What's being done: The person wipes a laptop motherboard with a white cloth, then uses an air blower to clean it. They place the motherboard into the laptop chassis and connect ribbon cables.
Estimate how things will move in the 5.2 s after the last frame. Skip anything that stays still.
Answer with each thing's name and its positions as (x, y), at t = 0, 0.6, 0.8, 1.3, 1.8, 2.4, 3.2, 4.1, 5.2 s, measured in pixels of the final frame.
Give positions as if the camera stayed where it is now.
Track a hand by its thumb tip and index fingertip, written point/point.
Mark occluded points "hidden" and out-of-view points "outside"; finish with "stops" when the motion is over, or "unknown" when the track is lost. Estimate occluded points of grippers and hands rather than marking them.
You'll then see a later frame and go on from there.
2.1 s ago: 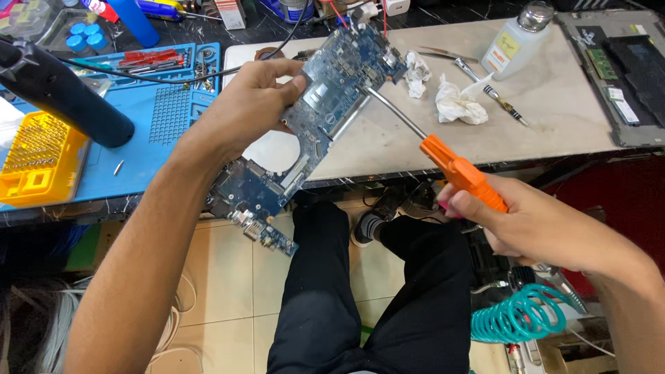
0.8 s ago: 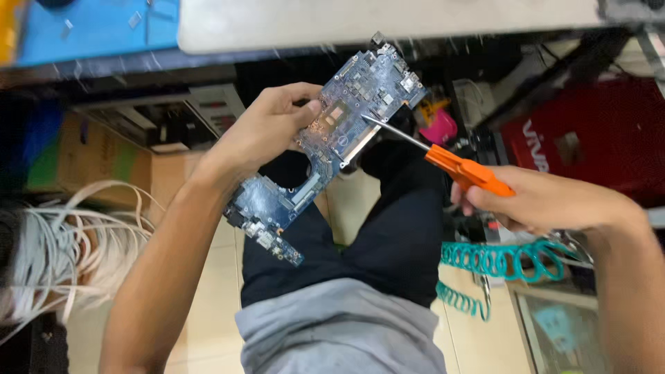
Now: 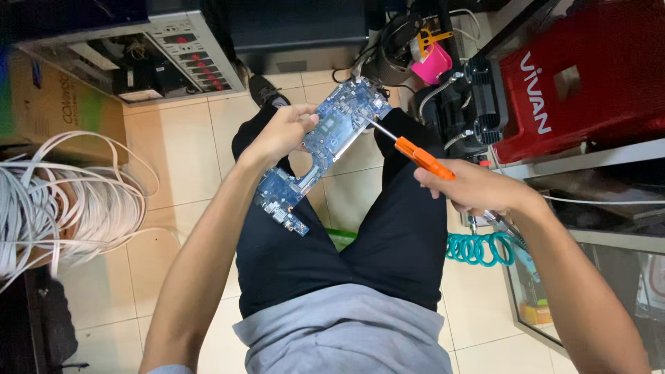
blue laptop motherboard: (328, 138) (327, 138) (326, 136) (324, 134) (320, 132) (321, 126) (322, 128) (318, 123) (313, 122)
orange air blow gun with coiled hose: (421, 157) (425, 165) (415, 163) (407, 170) (403, 166) (400, 166) (404, 158) stops
left hand: (321, 118)/(329, 111) (315, 123)/(321, 116) (319, 121)/(323, 114) (316, 120)/(321, 113) (308, 119)/(317, 111) (309, 110)/(318, 105) (312, 112)/(320, 106) (309, 106)/(319, 99) (302, 104)/(310, 99)
right hand: (413, 171)/(430, 193) (412, 174)/(424, 199) (407, 176)/(416, 194) (399, 180)/(416, 200) (394, 178)/(410, 196) (394, 178)/(410, 196) (396, 171)/(411, 192) (389, 169)/(406, 193) (394, 173)/(406, 192)

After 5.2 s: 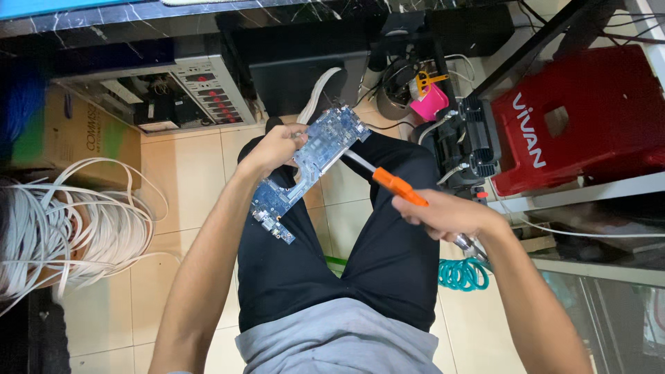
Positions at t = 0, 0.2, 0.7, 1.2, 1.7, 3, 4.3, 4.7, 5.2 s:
blue laptop motherboard: (318, 153) (318, 154) (319, 153) (316, 152) (320, 148) (321, 150) (326, 146) (333, 146) (332, 142)
orange air blow gun with coiled hose: (397, 186) (400, 172) (405, 173) (403, 178) (408, 175) (397, 181) (412, 179) (426, 176) (425, 181)
left hand: (308, 137)/(315, 132) (311, 139)/(320, 134) (310, 140)/(315, 134) (304, 139)/(312, 132) (307, 135)/(315, 129) (310, 136)/(314, 130) (326, 132)/(331, 133) (335, 131)/(357, 118) (316, 124)/(352, 119)
right hand: (391, 201)/(403, 219) (391, 185)/(401, 203) (395, 185)/(409, 206) (394, 188)/(408, 208) (401, 185)/(412, 203) (389, 196)/(403, 214) (409, 191)/(410, 205) (424, 187)/(417, 201) (420, 196)/(423, 216)

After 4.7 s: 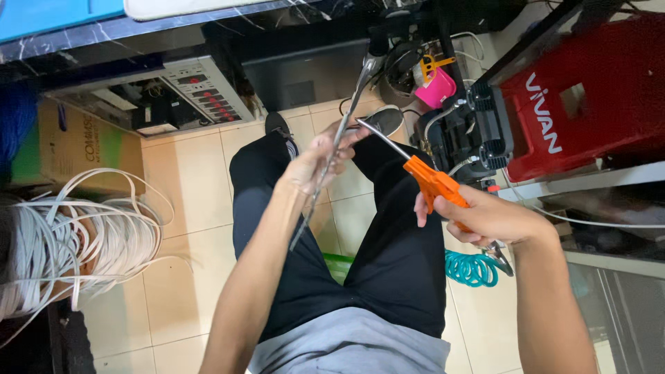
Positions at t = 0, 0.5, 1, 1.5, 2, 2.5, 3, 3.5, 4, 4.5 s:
blue laptop motherboard: (332, 151) (331, 149) (330, 150) (323, 142) (316, 141) (314, 138) (312, 139) (309, 138) (307, 138) (313, 153)
orange air blow gun with coiled hose: (432, 183) (432, 188) (412, 193) (401, 189) (407, 175) (397, 219) (404, 219) (419, 232) (391, 244) (401, 186)
left hand: (333, 137)/(357, 118) (312, 132)/(351, 122) (308, 123)/(351, 119) (298, 117)/(343, 115) (291, 118)/(338, 118) (293, 115)/(339, 114) (289, 116)/(337, 114) (284, 116)/(332, 113) (283, 115)/(331, 112) (291, 127)/(334, 127)
right hand: (430, 196)/(424, 208) (427, 206)/(430, 225) (409, 215)/(408, 220) (396, 207)/(403, 217) (400, 194)/(411, 207) (395, 241)/(428, 237) (401, 240)/(432, 240) (419, 256)/(448, 254) (391, 265)/(426, 256) (400, 208)/(414, 218)

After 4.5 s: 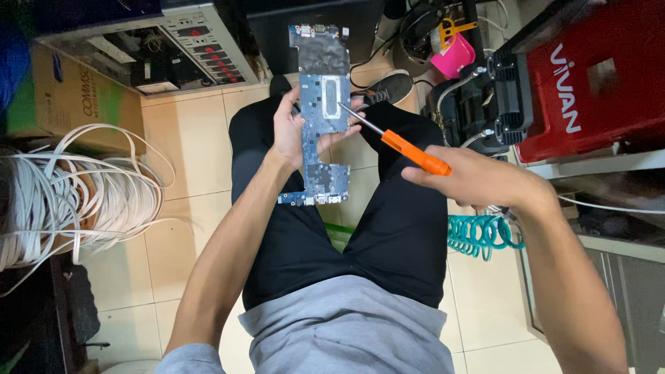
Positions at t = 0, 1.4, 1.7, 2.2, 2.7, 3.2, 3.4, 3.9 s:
blue laptop motherboard: (320, 114) (324, 118) (324, 117) (324, 120) (325, 125) (328, 125) (330, 126) (326, 118)
orange air blow gun with coiled hose: (412, 153) (408, 146) (409, 154) (424, 120) (417, 116) (410, 121) (418, 117) (416, 120)
left hand: (297, 85)/(344, 87) (305, 87)/(346, 93) (303, 87)/(347, 91) (304, 90)/(349, 95) (306, 92)/(350, 99) (309, 92)/(353, 101) (311, 94)/(353, 103) (307, 85)/(352, 93)
right hand: (410, 175)/(424, 187) (406, 169)/(417, 179) (408, 176)/(424, 182) (417, 143)/(435, 159) (407, 135)/(428, 149) (404, 141)/(423, 153) (411, 140)/(425, 154) (406, 143)/(420, 157)

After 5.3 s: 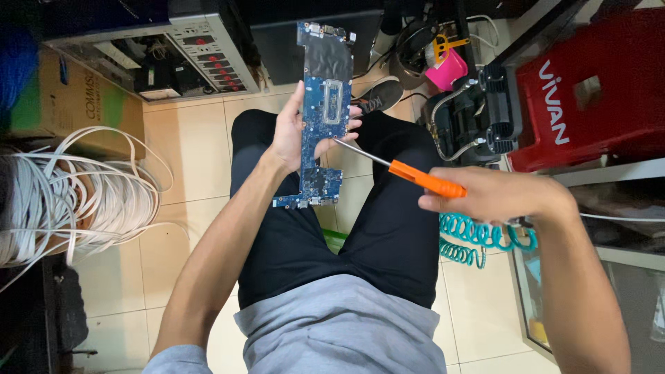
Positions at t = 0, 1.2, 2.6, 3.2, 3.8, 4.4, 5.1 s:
blue laptop motherboard: (322, 116) (357, 95) (340, 96) (351, 112) (353, 115) (345, 119) (326, 89)
orange air blow gun with coiled hose: (424, 180) (459, 179) (435, 180) (388, 174) (373, 186) (396, 162) (427, 189)
left hand: (302, 83)/(354, 98) (380, 111)/(350, 60) (363, 119)/(353, 60) (362, 145)/(391, 105) (368, 138)/(392, 110) (357, 142)/(384, 114) (346, 118)/(347, 52)
right hand: (419, 203)/(448, 205) (441, 193)/(469, 214) (419, 196)/(449, 212) (387, 194)/(413, 200) (375, 212)/(399, 211) (388, 189)/(415, 195) (414, 209)/(448, 219)

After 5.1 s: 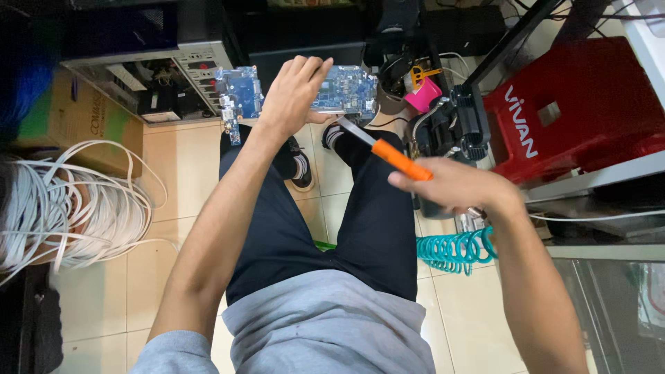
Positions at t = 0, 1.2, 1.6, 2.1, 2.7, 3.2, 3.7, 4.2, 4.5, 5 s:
blue laptop motherboard: (312, 91) (319, 79) (321, 78) (317, 74) (315, 75) (409, 81) (521, 174) (496, 186) (498, 179) (471, 141)
orange air blow gun with coiled hose: (399, 161) (416, 157) (405, 145) (414, 147) (418, 149) (485, 160) (529, 235) (467, 237) (464, 238) (470, 238)
left hand: (330, 118)/(328, 58) (342, 95)/(321, 39) (343, 96)/(324, 41) (338, 95)/(318, 37) (335, 95)/(318, 37) (433, 113)/(429, 43) (522, 200)/(561, 155) (494, 213)/(529, 170) (497, 208)/(533, 162) (473, 179)/(505, 109)
right hand: (389, 179)/(419, 188) (401, 175)/(430, 188) (391, 161)/(418, 179) (398, 162)/(425, 180) (402, 164)/(433, 183) (457, 167)/(463, 166) (513, 224)/(536, 220) (459, 228)/(472, 238) (442, 236)/(481, 247) (529, 177)/(509, 152)

